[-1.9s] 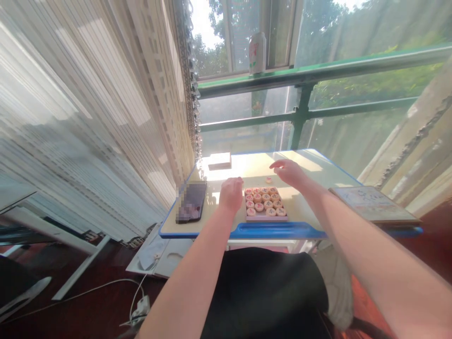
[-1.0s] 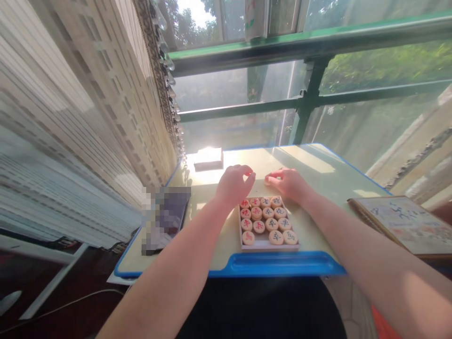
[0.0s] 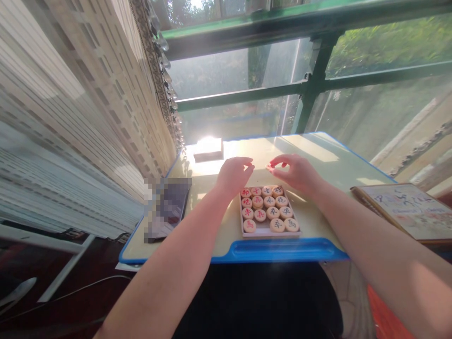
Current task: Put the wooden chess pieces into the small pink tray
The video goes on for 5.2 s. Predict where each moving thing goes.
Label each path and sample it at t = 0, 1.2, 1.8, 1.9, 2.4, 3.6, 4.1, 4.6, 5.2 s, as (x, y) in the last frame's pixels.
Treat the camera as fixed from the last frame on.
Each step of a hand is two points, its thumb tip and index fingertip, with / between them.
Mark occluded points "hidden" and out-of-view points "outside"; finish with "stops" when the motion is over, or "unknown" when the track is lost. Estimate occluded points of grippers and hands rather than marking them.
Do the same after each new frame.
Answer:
round wooden chess piece: (270, 169) (266, 167) (268, 162) (269, 161) (262, 167) (260, 198) (263, 198) (260, 201) (260, 201)
left hand: (251, 166)/(253, 162) (261, 170)/(267, 166) (267, 165)/(267, 159) (267, 165)/(267, 159) (264, 172)/(262, 169) (261, 205)/(262, 199) (263, 206)/(265, 197) (262, 206)/(260, 203) (258, 206)/(254, 205)
right hand: (271, 169)/(270, 168) (268, 169)/(267, 167) (271, 164)/(269, 160) (273, 162)/(271, 158) (268, 171)/(262, 164) (266, 203)/(260, 199) stops

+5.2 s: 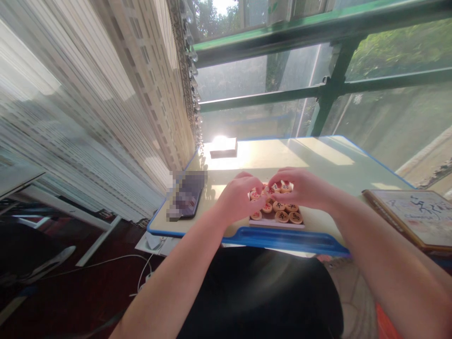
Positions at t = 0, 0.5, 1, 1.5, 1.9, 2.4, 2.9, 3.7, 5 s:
round wooden chess piece: (267, 193) (265, 203) (265, 206) hidden hidden hidden hidden hidden hidden
left hand: (264, 196)/(261, 195) (257, 189)/(257, 191) (256, 189)/(255, 192) (252, 185)/(253, 189) (251, 186)/(253, 189) (255, 193)/(266, 197) (255, 191)/(265, 195) (254, 191)/(264, 195) (251, 187)/(259, 190)
right hand: (272, 196)/(270, 192) (270, 206)/(267, 203) (270, 208)/(266, 204) (268, 208)/(266, 205) (275, 201)/(269, 198) (273, 197)/(267, 199) (278, 192)/(270, 194) (274, 195)/(268, 198) (268, 210)/(264, 200)

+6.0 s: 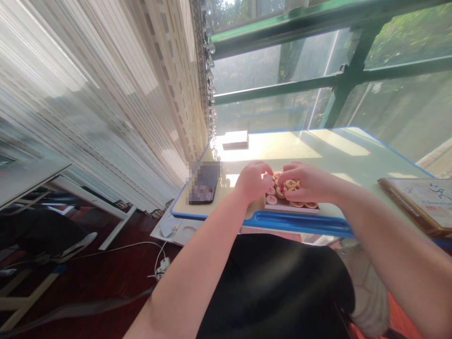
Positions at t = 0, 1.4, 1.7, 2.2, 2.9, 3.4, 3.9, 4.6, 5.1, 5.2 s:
round wooden chess piece: hidden hidden hidden hidden (260, 167) (261, 166) (263, 164) (262, 161) (264, 160) (267, 155)
left hand: (266, 175)/(273, 178) (263, 171)/(271, 175) (255, 167)/(264, 166) (245, 167)/(254, 160) (260, 168)/(257, 163) (260, 167)/(259, 162) (257, 166)/(260, 162) (259, 164)/(263, 159) (260, 162)/(266, 157) (259, 161)/(266, 155)
right hand: (286, 191)/(283, 193) (293, 167)/(289, 171) (288, 162)/(287, 165) (283, 167)/(281, 169) (264, 166)/(261, 168) (264, 167)/(263, 166) (266, 166)/(261, 164) (265, 163)/(262, 161) (267, 161)/(265, 159) (269, 158)/(267, 157)

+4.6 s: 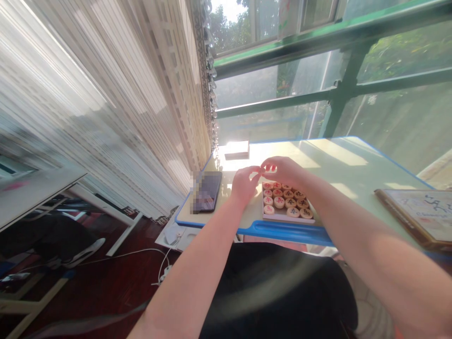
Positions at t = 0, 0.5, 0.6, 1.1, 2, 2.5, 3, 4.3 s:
round wooden chess piece: (261, 171) (263, 171) (265, 167) (291, 206) (279, 212) stops
left hand: (259, 174)/(263, 170) (258, 173)/(264, 168) (258, 173)/(264, 167) (262, 179)/(266, 174) (277, 212)/(277, 207) (284, 217)/(280, 207) (279, 213)/(279, 205) (279, 213)/(280, 205)
right hand: (264, 174)/(262, 172) (265, 172)/(264, 170) (267, 170)/(265, 168) (293, 209)/(293, 203) (286, 216)/(285, 208) stops

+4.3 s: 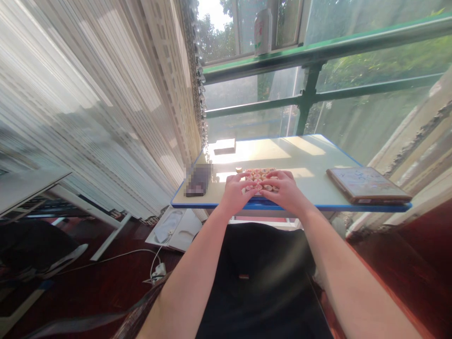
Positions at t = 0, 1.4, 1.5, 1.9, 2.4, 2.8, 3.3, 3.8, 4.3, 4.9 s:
left hand: (256, 190)/(257, 184) (256, 190)/(256, 185) (255, 189)/(255, 184) (248, 186)/(251, 184) (249, 186)/(250, 184) (249, 186)/(251, 186) (241, 184)/(247, 180) (241, 182)/(248, 181) (241, 181)/(247, 174) (241, 180)/(248, 175)
right hand: (260, 190)/(258, 185) (260, 190)/(258, 189) (259, 192)/(258, 190) (266, 185)/(264, 184) (265, 186)/(264, 186) (265, 187)/(263, 187) (258, 181)/(256, 181) (251, 187)/(251, 186) (258, 171)/(252, 174) (256, 176)/(251, 178)

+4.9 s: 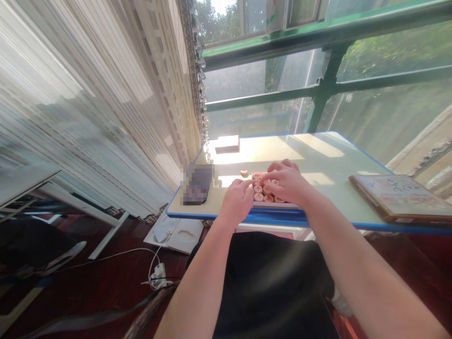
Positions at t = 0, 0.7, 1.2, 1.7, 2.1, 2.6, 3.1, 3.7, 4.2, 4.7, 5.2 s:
round wooden chess piece: (244, 173) (244, 173) (246, 170) (247, 167) (248, 164) (248, 161) (248, 159) (247, 158) (247, 157) (249, 155) (255, 156)
left hand: (249, 188)/(257, 181) (238, 167)/(240, 161) (243, 174)/(243, 169) (245, 168)/(244, 168) (248, 166)/(247, 164) (248, 165)/(247, 162) (248, 161)/(247, 160) (248, 161)/(246, 159) (246, 162)/(246, 157) (246, 159)/(249, 154) (252, 158)/(255, 155)
right hand: (266, 183)/(260, 185) (257, 166)/(252, 168) (253, 166)/(247, 168) (253, 166)/(250, 165) (252, 162)/(249, 162) (253, 162)/(250, 162) (250, 158)/(250, 159) (250, 159)/(248, 158) (249, 158)/(248, 159) (252, 158)/(249, 157) (256, 157)/(255, 157)

